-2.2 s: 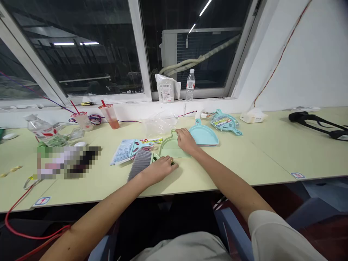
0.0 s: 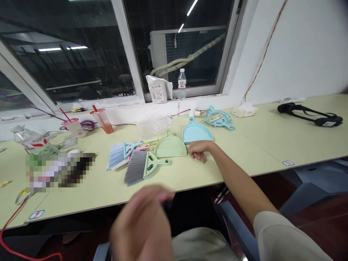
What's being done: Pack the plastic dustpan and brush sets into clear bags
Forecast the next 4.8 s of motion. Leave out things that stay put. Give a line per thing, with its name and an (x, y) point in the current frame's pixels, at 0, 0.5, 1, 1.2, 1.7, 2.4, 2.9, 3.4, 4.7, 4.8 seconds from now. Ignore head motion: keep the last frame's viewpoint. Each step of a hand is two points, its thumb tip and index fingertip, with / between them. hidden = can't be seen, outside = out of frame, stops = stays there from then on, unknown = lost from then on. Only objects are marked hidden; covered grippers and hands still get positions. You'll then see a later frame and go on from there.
green dustpan: (171, 146) (171, 146) (171, 146) (171, 146) (171, 145) (174, 147) (177, 143) (174, 134) (174, 145) (174, 145)
green brush with grey bristles: (144, 165) (144, 165) (144, 165) (140, 162) (140, 162) (155, 162) (168, 146) (170, 137) (174, 143) (173, 143)
right hand: (190, 157)/(193, 159) (190, 157)/(193, 157) (189, 146)/(190, 149) (187, 139)/(186, 142) (183, 141)/(181, 144) (182, 145)/(185, 146) (184, 139)/(184, 142) (182, 130)/(183, 132) (177, 136)/(177, 137) (177, 136)/(177, 138)

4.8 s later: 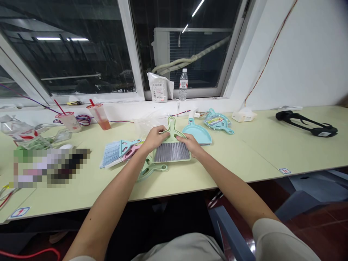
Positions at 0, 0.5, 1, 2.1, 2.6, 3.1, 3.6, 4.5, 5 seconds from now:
green dustpan: (172, 146) (173, 147) (173, 149) (177, 138) (177, 138) (176, 134) (178, 139) (174, 133) (145, 126)
green brush with grey bristles: (172, 144) (172, 145) (173, 147) (176, 138) (177, 138) (174, 134) (178, 138) (175, 133) (147, 126)
yellow printed label card: hidden hidden hidden hidden (152, 140) (168, 134) (179, 143) (172, 134) (144, 127)
left hand: (169, 133)/(167, 136) (170, 135)/(166, 137) (171, 136)/(168, 138) (155, 142)/(154, 141) (154, 136)/(156, 136) (185, 143)/(186, 147) (179, 145)/(179, 140) (156, 127)/(154, 125) (136, 126)/(139, 124)
right hand: (176, 137)/(176, 139) (176, 137)/(175, 140) (176, 142)/(174, 138) (184, 133)/(182, 131) (184, 132)/(181, 131) (183, 131)/(185, 134) (183, 131)/(181, 132) (182, 132)/(182, 128) (172, 117)/(167, 121)

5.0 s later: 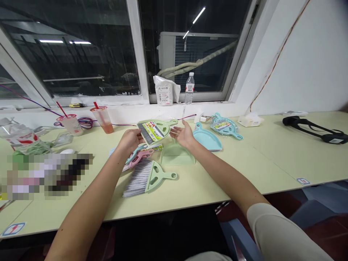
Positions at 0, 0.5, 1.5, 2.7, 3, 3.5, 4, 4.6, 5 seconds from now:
green dustpan: (154, 131) (138, 130) (143, 131) (153, 139) (154, 139) (155, 140) (161, 141) (160, 142) (162, 141)
green brush with grey bristles: (154, 130) (139, 130) (144, 131) (154, 139) (155, 138) (157, 139) (163, 141) stops
yellow printed label card: (152, 131) (137, 130) (142, 132) (150, 140) (151, 140) (153, 141) (157, 143) (151, 143) (155, 141)
clear plastic bag: hidden (167, 129) (173, 127) (183, 135) (182, 135) (179, 140) (175, 144) stops
left hand: (143, 131)/(146, 128) (127, 131)/(129, 127) (132, 132)/(134, 130) (141, 137)/(144, 136) (142, 138)/(144, 136) (145, 137)/(147, 138) (148, 139)/(150, 138) (147, 137)/(142, 134) (151, 140)/(153, 136)
right hand: (180, 121)/(175, 125) (173, 125)/(177, 126) (185, 114)/(187, 114) (191, 127)/(189, 123) (188, 128)/(187, 124) (184, 131)/(182, 126) (179, 134)/(174, 132) (178, 133)/(173, 135) (179, 130)/(176, 133)

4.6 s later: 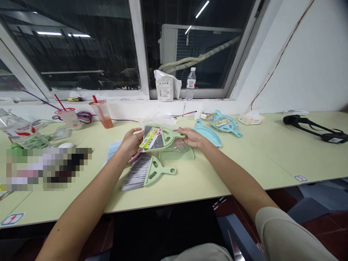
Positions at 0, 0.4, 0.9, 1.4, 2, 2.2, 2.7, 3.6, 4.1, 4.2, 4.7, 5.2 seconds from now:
green dustpan: (159, 138) (162, 136) (161, 137) (160, 138) (162, 135) (164, 134) (162, 124) (164, 147) (166, 143) (166, 143) (166, 148) (165, 149)
green brush with grey bristles: (162, 138) (163, 136) (163, 136) (162, 137) (164, 134) (165, 133) (163, 124) (164, 147) (166, 143) (167, 143) (166, 148) (165, 149)
yellow printed label card: (151, 138) (155, 136) (155, 137) (155, 139) (157, 135) (159, 134) (157, 122) (162, 140) (164, 137) (164, 137) (165, 142) (160, 139)
clear plastic bag: (173, 141) (172, 140) (171, 140) (169, 141) (169, 139) (168, 137) (162, 127) (164, 147) (166, 144) (166, 144) (166, 148) (166, 149)
left hand: (146, 132)/(142, 129) (151, 134)/(153, 131) (153, 137)/(154, 129) (156, 140)/(153, 134) (148, 133)/(143, 127) (146, 132)/(139, 126) (145, 125)/(146, 126) (150, 129)/(150, 129) (149, 129)/(152, 131) (149, 130)/(152, 133) (156, 138)/(153, 136) (155, 136)/(154, 135)
right hand: (177, 129)/(173, 131) (179, 126)/(176, 129) (179, 124)/(176, 129) (178, 126)/(174, 130) (179, 124)/(179, 131) (182, 123)/(185, 131) (180, 122)/(181, 129) (176, 132)/(174, 127) (180, 123)/(178, 128) (179, 125)/(179, 129) (176, 133)/(172, 131) (167, 137)/(167, 139)

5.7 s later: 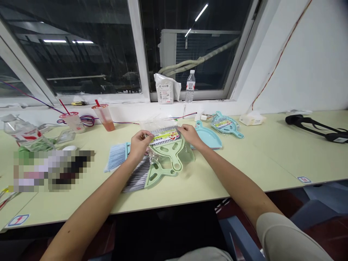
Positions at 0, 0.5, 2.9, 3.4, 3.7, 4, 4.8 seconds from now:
green dustpan: (167, 143) (156, 130) (194, 123) (190, 127) stops
green brush with grey bristles: (167, 143) (157, 130) (194, 123) (190, 127) stops
yellow printed label card: (165, 136) (153, 129) (191, 123) (187, 127) stops
clear plastic bag: (168, 145) (159, 132) (194, 124) (190, 127) stops
stack of dustpans, light blue on top: (208, 137) (208, 137) (211, 145) (209, 147) (209, 147) (209, 147) (212, 156)
left hand: (154, 135)/(151, 135) (140, 130)/(141, 132) (201, 141)/(200, 141) (190, 136)/(190, 137) (157, 149)/(161, 151) (167, 173)/(169, 163) (166, 172)/(167, 170)
right hand: (177, 128)/(183, 133) (177, 123)/(181, 128) (204, 123)/(202, 121) (204, 124)/(202, 119) (198, 121)/(193, 119) (187, 141)/(183, 140) (212, 146)/(209, 138)

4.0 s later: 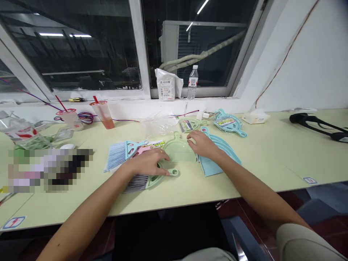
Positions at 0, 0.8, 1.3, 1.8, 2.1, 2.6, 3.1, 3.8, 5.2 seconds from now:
green dustpan: (178, 150) (178, 150) (178, 150) (178, 150) (178, 150) (179, 151) (187, 136) (181, 151) hidden
green brush with grey bristles: (148, 178) (151, 180) (150, 181) (152, 181) (152, 181) (156, 176) (165, 184) (178, 146) hidden
stack of dustpans, light blue on top: (219, 156) (215, 155) (210, 145) (219, 142) (231, 142) stops
light blue brush: hidden hidden hidden hidden hidden (163, 177) (173, 174) stops
left hand: (168, 173)/(170, 163) (168, 172)/(168, 170) (168, 170)/(168, 168) (168, 169)/(167, 168) (169, 169)/(167, 167) (168, 155)/(164, 155) (177, 170)/(174, 168) (178, 125)/(172, 123) (167, 139)/(167, 140)
right hand: (189, 140)/(185, 139) (215, 145)/(212, 137) (205, 137)/(205, 136) (227, 137)/(228, 137) (242, 139)/(248, 141) (184, 147)/(184, 144) (196, 132)/(192, 128) (179, 137)/(179, 139) unknown

